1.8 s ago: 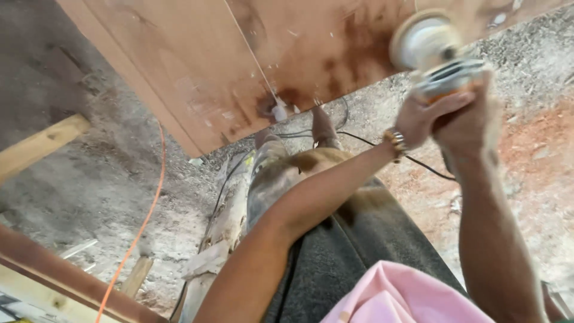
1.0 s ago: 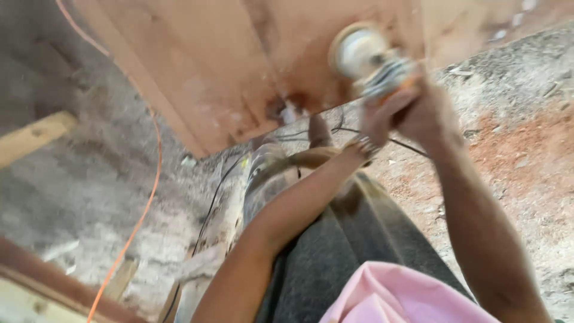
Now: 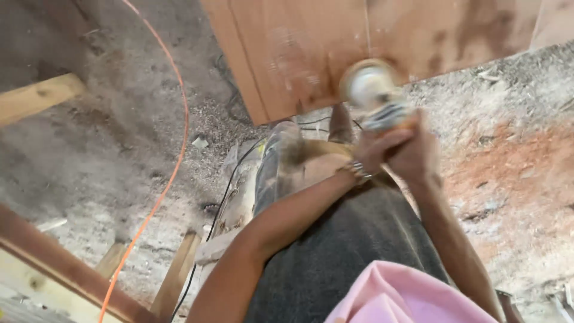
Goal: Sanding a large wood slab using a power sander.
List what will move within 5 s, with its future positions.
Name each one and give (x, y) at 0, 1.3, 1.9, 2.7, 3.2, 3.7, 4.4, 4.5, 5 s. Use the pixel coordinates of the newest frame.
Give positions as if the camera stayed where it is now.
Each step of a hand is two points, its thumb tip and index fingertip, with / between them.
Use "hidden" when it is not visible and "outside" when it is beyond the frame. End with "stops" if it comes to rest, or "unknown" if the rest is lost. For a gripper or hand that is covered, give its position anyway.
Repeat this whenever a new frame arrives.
orange and silver power sander: (383, 108) (434, 105) (385, 107) (382, 110) (343, 114) (463, 68) (405, 85) (391, 85) (395, 101)
left hand: (403, 125)/(398, 114) (450, 127)/(449, 117) (404, 127)/(406, 115) (402, 129)/(402, 116) (370, 132)/(374, 117) (473, 105)/(460, 101) (422, 108)/(423, 99) (416, 109)/(416, 96) (415, 130)/(414, 118)
right hand: (385, 128)/(406, 115) (422, 126)/(446, 114) (384, 129)/(410, 116) (379, 126)/(406, 114) (357, 131)/(371, 113) (433, 98)/(454, 87) (401, 101)/(426, 84) (397, 106)/(418, 84) (381, 127)/(407, 113)

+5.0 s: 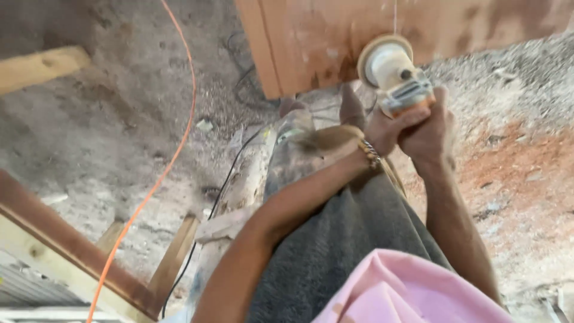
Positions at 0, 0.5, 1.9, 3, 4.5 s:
orange and silver power sander: (404, 90) (368, 95) (329, 112) (411, 75) (426, 95)
left hand: (424, 120)/(422, 109) (386, 118)/(392, 110) (358, 128)/(358, 112) (425, 100)/(428, 90) (468, 107)/(480, 96)
right hand: (388, 116)/(416, 103) (385, 105)/(377, 92) (343, 127)/(360, 107) (409, 95)/(432, 82) (449, 102)/(450, 99)

